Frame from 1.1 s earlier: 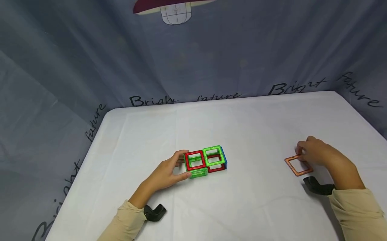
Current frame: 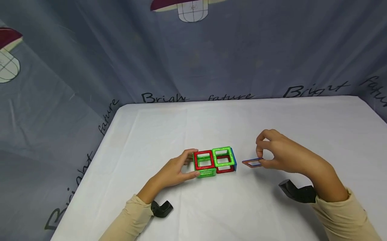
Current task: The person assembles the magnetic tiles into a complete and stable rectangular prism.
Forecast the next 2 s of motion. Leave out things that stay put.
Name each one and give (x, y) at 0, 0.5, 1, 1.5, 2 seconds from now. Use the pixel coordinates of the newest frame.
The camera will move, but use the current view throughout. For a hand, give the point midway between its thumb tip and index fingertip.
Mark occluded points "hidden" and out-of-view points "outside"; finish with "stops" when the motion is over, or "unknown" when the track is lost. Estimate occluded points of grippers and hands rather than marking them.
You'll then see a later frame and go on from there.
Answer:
orange square magnetic tile: (253, 163) (232, 174) (227, 173) stops
right hand: (267, 162) (246, 171) (239, 170) stops

